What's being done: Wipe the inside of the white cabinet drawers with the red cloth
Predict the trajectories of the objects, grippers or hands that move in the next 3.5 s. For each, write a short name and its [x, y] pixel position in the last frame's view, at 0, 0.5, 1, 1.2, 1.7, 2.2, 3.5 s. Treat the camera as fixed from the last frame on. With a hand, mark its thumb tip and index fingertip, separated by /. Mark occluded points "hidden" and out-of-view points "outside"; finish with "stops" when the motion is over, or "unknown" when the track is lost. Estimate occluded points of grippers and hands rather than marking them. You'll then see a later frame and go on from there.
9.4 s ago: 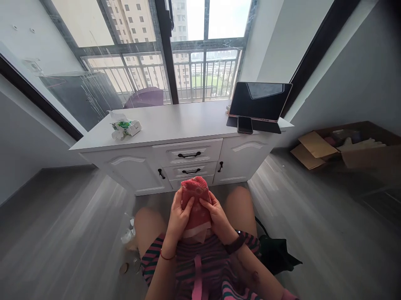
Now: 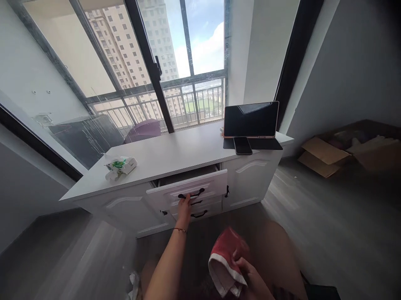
red cloth: [227, 260] [237, 261] [226, 282] [221, 292] [219, 296] [233, 280] [225, 207]
white drawer with black handle: [189, 191] [188, 182] stops
left hand: [191, 192]/[188, 198] [188, 183]/[187, 187] unknown
right hand: [231, 261]/[232, 266] [242, 264]/[241, 270] [239, 297]/[231, 277] outside/[219, 275] outside/[221, 284] [238, 275]/[226, 278] [226, 204]/[227, 205]

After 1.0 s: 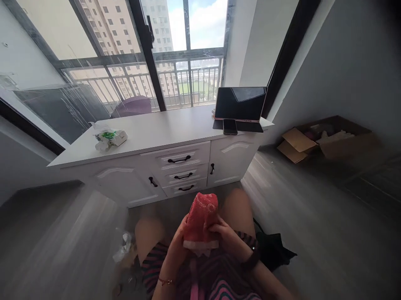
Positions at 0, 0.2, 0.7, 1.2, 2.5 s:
red cloth: [202, 223] [198, 227] [196, 230] [207, 223] [209, 180]
right hand: [210, 231]/[206, 219] [204, 234]/[198, 219] [202, 233]/[198, 224] [211, 219]/[202, 222] [210, 178]/[211, 179]

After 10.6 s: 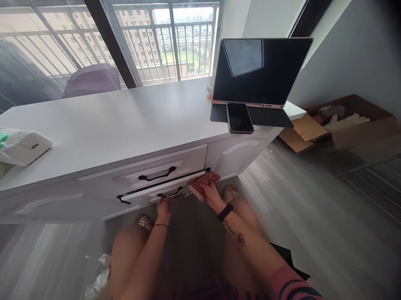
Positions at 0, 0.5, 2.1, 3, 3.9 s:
red cloth: [202, 185] [198, 189] [160, 297] outside [177, 263]
white drawer with black handle: [167, 191] hidden [163, 198] stops
right hand: [200, 183]/[205, 180] [199, 191]/[200, 183] outside/[216, 280] unknown

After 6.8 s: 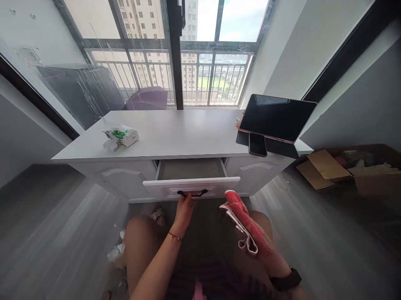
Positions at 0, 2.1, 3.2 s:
red cloth: hidden [181, 203] [166, 194]
white drawer with black handle: [192, 187] [189, 212] hidden
left hand: [191, 193]/[189, 195] [192, 217]/[192, 216] unknown

